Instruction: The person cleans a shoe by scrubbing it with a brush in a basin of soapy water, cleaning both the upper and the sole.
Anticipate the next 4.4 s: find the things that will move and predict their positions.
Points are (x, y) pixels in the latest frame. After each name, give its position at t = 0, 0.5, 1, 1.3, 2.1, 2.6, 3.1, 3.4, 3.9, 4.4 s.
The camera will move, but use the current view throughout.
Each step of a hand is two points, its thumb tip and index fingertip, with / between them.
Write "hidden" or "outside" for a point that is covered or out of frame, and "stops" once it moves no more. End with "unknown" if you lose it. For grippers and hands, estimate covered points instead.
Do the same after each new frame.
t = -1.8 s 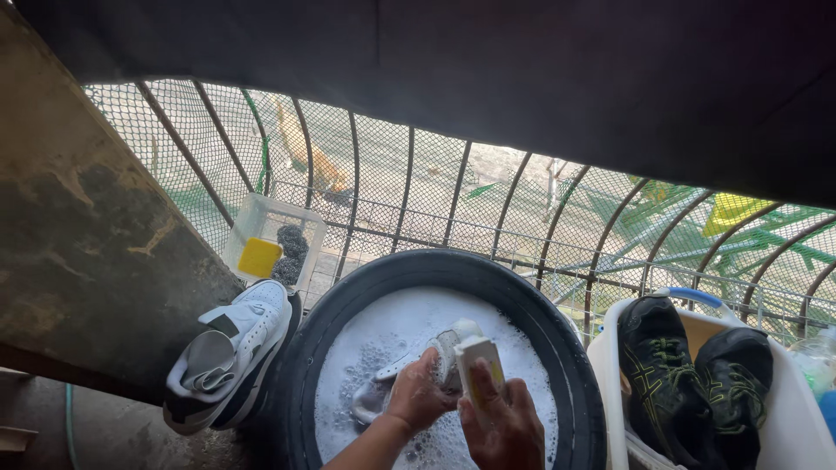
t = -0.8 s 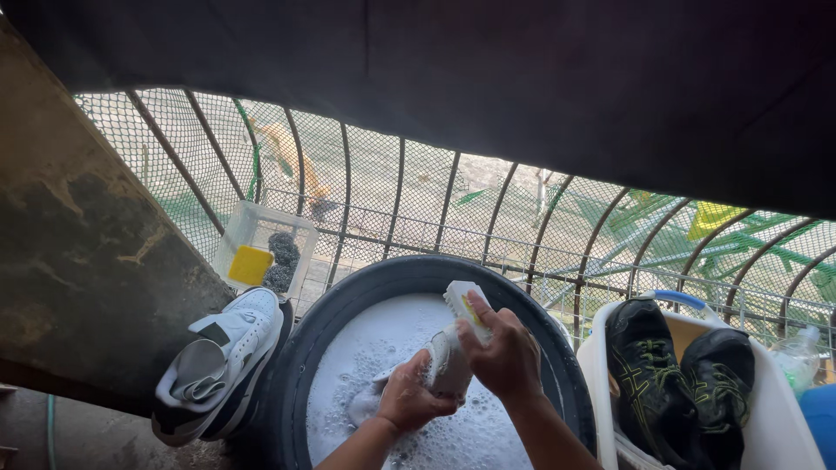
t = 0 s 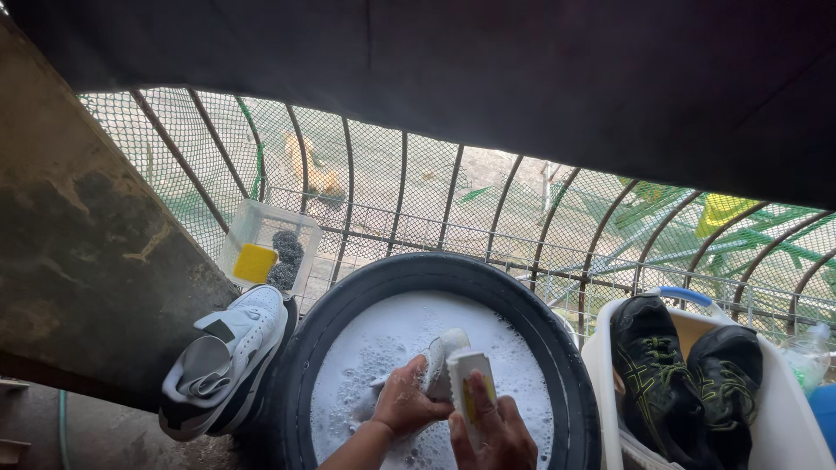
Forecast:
wet white sneaker: (438, 368) (443, 376) (404, 366) (430, 371) (423, 361) (436, 354) (433, 353) (430, 339) (433, 341) (438, 335)
white and yellow scrub brush: (472, 386) (488, 343) (440, 390) (475, 360) (467, 342) (480, 345) (477, 349) (479, 338) (486, 341) (482, 329)
left hand: (458, 402)/(436, 374) (460, 425)/(433, 377) (449, 402)/(450, 363) (427, 392)/(434, 358) (426, 374)/(434, 353) (450, 385)/(447, 345) (454, 380)/(453, 343) (446, 364)/(435, 325) (443, 366)/(439, 330) (451, 359)/(444, 327)
right hand: (460, 417)/(476, 366) (495, 366)/(492, 324) (444, 407)/(433, 363) (463, 392)/(475, 323) (474, 373)/(461, 328) (488, 374)/(479, 331) (486, 382)/(480, 340) (483, 376)/(475, 333) (492, 366)/(485, 326) (484, 355)/(482, 316)

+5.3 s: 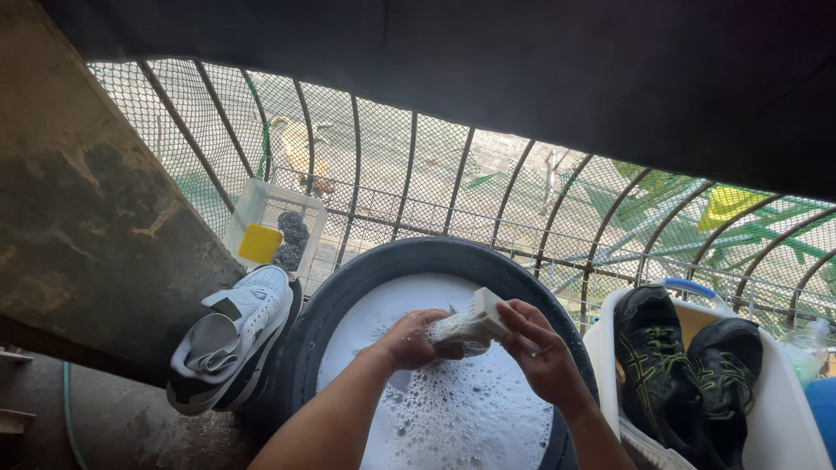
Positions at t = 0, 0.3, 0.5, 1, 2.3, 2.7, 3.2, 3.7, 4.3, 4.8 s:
wet white sneaker: (453, 333) (459, 338) (459, 348) (395, 365) (413, 369) (398, 393) (414, 382) (415, 383) (416, 381) (420, 386)
white and yellow scrub brush: (490, 315) (511, 344) (514, 338) (478, 355) (439, 381) (434, 387) (470, 361) (469, 362) (474, 356) (466, 348)
left hand: (462, 355)/(459, 324) (474, 398)/(459, 301) (469, 409)/(440, 311) (454, 392)/(437, 335) (413, 360)/(411, 358) (411, 348)/(397, 352) (411, 342)/(404, 348) (411, 341)/(403, 353) (414, 340)/(407, 350) (415, 340)/(410, 358)
right hand: (501, 342)/(496, 306) (521, 347)/(515, 321) (522, 340)/(524, 315) (467, 380)/(480, 340) (470, 396)/(439, 372) (465, 394)/(426, 382) (501, 385)/(459, 348) (482, 385)/(450, 363) (495, 377)/(464, 348) (473, 377)/(459, 337)

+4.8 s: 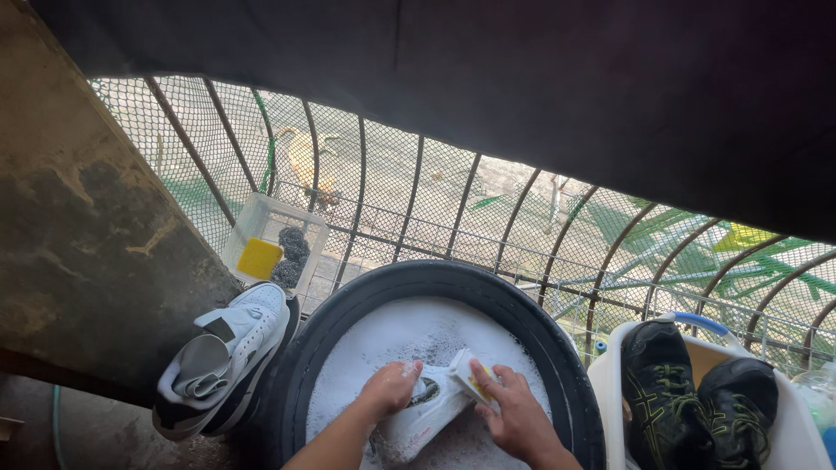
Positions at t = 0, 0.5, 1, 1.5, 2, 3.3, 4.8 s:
wet white sneaker: (423, 414) (432, 382) (426, 414) (422, 416) (420, 408) (426, 401) (423, 400)
white and yellow scrub brush: (472, 377) (438, 422) (469, 380) (469, 383) (447, 409) (443, 427) (485, 401)
left hand: (420, 365)/(413, 383) (416, 365)/(413, 378) (416, 372)/(409, 382) (413, 375)/(404, 388) (413, 375)/(404, 395) (405, 371)/(401, 384) (392, 445)/(399, 430)
right hand: (479, 408)/(465, 365) (423, 448)/(460, 392) (445, 410)/(471, 350) (448, 397)/(479, 346) (427, 421)/(453, 360) (418, 436)/(447, 374) (461, 418)/(500, 373)

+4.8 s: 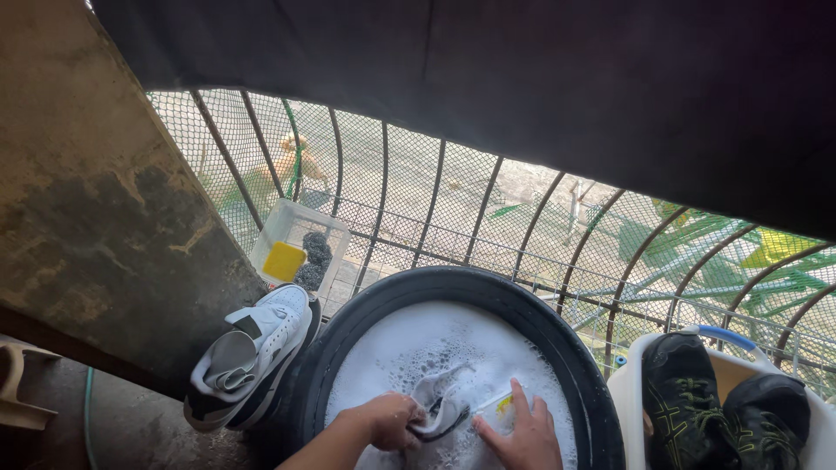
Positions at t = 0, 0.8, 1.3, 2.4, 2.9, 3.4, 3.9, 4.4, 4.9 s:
wet white sneaker: (438, 405) (483, 392) (478, 398) (448, 378) (449, 377) (444, 374) (463, 376) (473, 390) (465, 394)
white and yellow scrub brush: (499, 409) (511, 354) (509, 346) (491, 356) (501, 341) (485, 357) (525, 357) (453, 424) (446, 439)
left hand: (407, 447)/(414, 433) (467, 341)/(487, 368) (452, 324)/(494, 377) (463, 328)/(468, 342) (459, 325)/(465, 338) (462, 318)/(467, 333) (457, 416)/(466, 394) (455, 385)/(467, 395) (440, 373)/(455, 389)
right hand: (475, 424)/(514, 382) (497, 355)/(524, 324) (478, 368)/(511, 313) (467, 383)/(493, 328) (476, 364)/(501, 315) (458, 390)/(485, 327) (495, 370)/(527, 323) (436, 460)/(452, 395) (436, 454)/(429, 420)

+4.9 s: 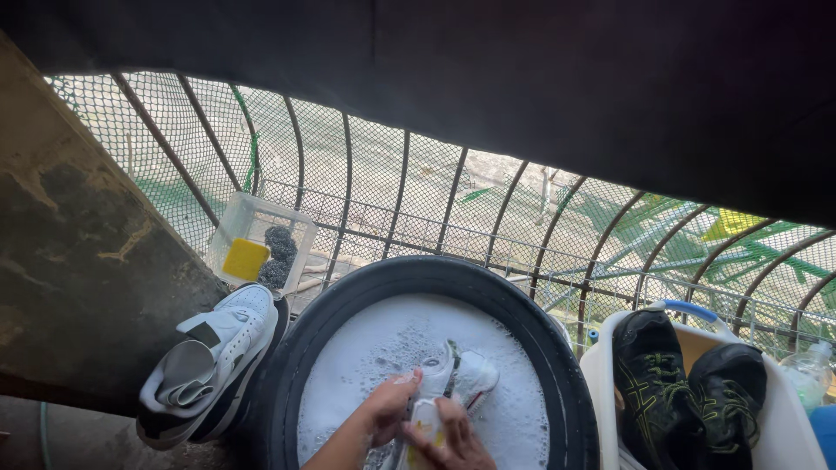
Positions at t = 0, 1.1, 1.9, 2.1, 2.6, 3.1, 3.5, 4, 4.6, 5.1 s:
wet white sneaker: (444, 385) (432, 389) (445, 382) (434, 413) (438, 406) (390, 382) (416, 389) (414, 396) (409, 392) (417, 405)
white and yellow scrub brush: (425, 435) (439, 420) (433, 398) (485, 358) (485, 419) hidden hidden hidden hidden hidden
left hand: (417, 365)/(434, 380) (411, 364)/(422, 381) (425, 365)/(443, 385) (425, 364)/(441, 382) (430, 444)/(441, 441) (418, 434)/(417, 425) (393, 390)/(400, 368) (421, 404)/(417, 358) (406, 380)/(408, 375) (422, 368)/(425, 365)
right hand: (414, 451)/(405, 417) (415, 445)/(425, 388) (416, 435)/(424, 367) (454, 371)/(488, 331) (475, 415)/(493, 387) (447, 441)/(461, 432) (441, 446)/(445, 429) (461, 428)/(464, 408) (468, 414)/(471, 388) (446, 394)/(447, 387)

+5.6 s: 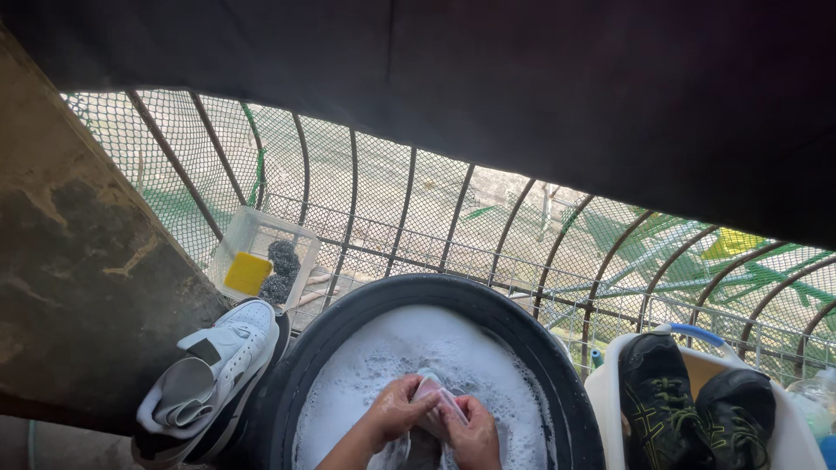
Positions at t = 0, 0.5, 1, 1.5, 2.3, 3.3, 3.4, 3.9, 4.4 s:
wet white sneaker: (421, 437) (419, 449) outside outside (428, 469) outside outside (422, 447) (426, 455)
small pink brush: (444, 402) (448, 394) (444, 391) (447, 380) (433, 388) (440, 407) (447, 402) outside hidden
left hand: (434, 386)/(436, 397) (433, 386)/(443, 399) (439, 390)/(449, 401) (438, 387)/(445, 391) (423, 377)/(428, 373) (432, 413)/(439, 417) (434, 418)/(440, 418) (425, 400)/(427, 397) (424, 392)/(428, 391)
right hand: (443, 407)/(447, 406) (433, 415)/(430, 381) (435, 390)/(442, 384) (442, 377)/(444, 374) (423, 407)/(425, 382) (436, 400)/(439, 393) (456, 389)/(459, 384) outside/(434, 447) outside

